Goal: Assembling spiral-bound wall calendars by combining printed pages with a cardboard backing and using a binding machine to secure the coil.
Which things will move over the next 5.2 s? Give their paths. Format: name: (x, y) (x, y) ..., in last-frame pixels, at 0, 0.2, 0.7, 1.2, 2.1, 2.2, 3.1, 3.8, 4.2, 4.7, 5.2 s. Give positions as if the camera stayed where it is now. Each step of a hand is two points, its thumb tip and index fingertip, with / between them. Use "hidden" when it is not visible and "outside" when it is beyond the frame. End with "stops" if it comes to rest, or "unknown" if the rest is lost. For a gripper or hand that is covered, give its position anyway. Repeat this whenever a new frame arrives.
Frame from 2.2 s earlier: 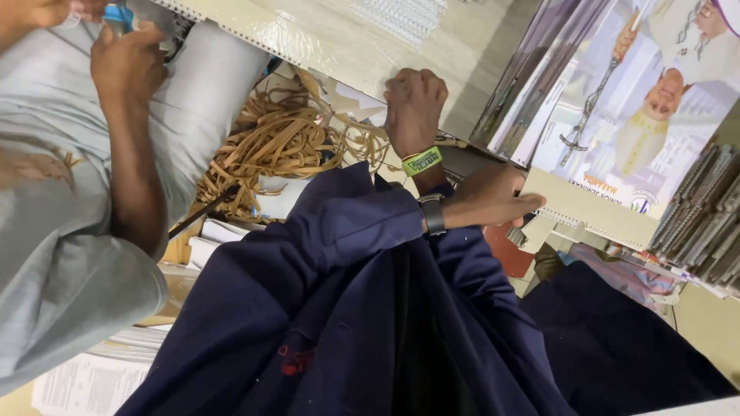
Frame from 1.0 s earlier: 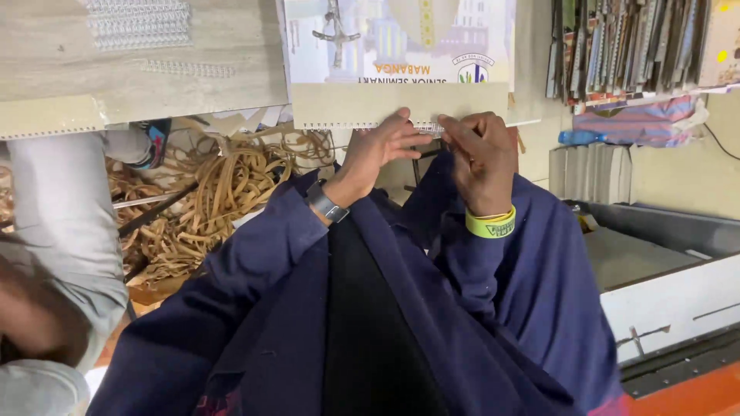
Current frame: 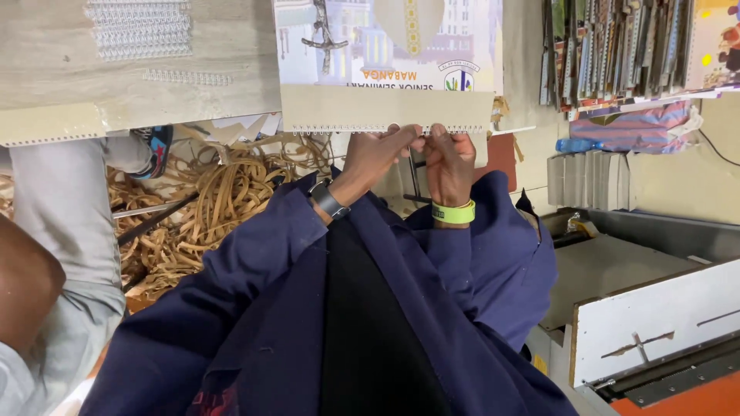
calendar with cardboard strip: (388, 37) (390, 26) (386, 13) outside outside outside hidden hidden hidden hidden hidden
left hand: (419, 127)/(409, 151) (417, 125)/(413, 144) (407, 117)/(408, 137) (332, 132)/(336, 136) outside unknown
right hand: (439, 131)/(443, 139) (461, 128)/(459, 140) (447, 121)/(443, 135) (457, 137)/(454, 147) outside outside (397, 50)/(388, 28) (528, 86)/(527, 70) (467, 82)/(490, 61) (446, 68)/(470, 51) (457, 72)/(454, 92)

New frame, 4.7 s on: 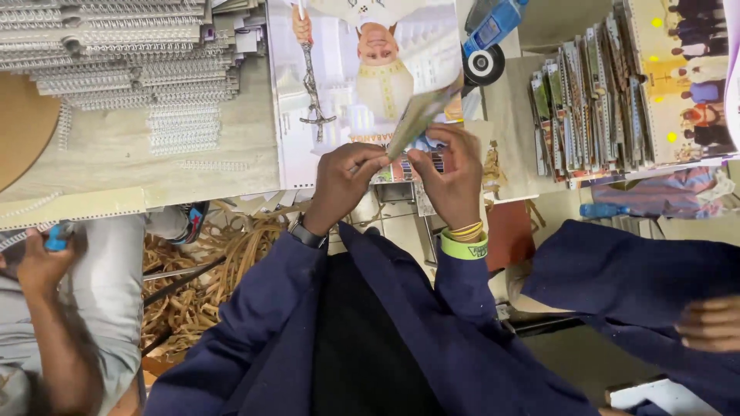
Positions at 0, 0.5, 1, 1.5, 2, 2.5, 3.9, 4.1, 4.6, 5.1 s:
set of loose printed calendar pages: (368, 72) (364, 73) (364, 73) (369, 76) (385, 74) (346, 103) (380, 139) (375, 143) (384, 175) outside
left hand: (387, 158)/(388, 157) (387, 159)/(384, 157) (388, 162)/(386, 165) (398, 168)/(390, 161) (336, 122)/(350, 119) (370, 211)/(378, 202) (311, 212)/(322, 218) (316, 210)/(324, 218) (303, 204)/(310, 210) (273, 52)/(284, 59)
right hand: (413, 147)/(435, 133) (425, 149)/(425, 165) (426, 141)/(427, 156) (440, 142)/(451, 154) (423, 151)/(417, 138) (504, 133)/(473, 114) (513, 205)/(526, 203) (503, 195)/(502, 196) (471, 188)/(462, 177) (576, 50)/(597, 33)

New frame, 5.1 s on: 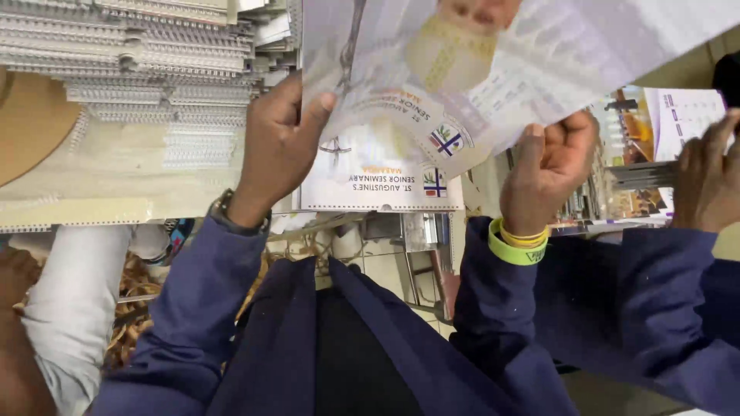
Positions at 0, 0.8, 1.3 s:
set of loose printed calendar pages: (474, 46) (381, 150) (372, 163)
left hand: (332, 96)/(331, 102) (318, 213)/(321, 227) (312, 222)/(310, 235)
right hand: (538, 122)/(551, 112) (451, 123)/(457, 125) (463, 216)/(487, 189)

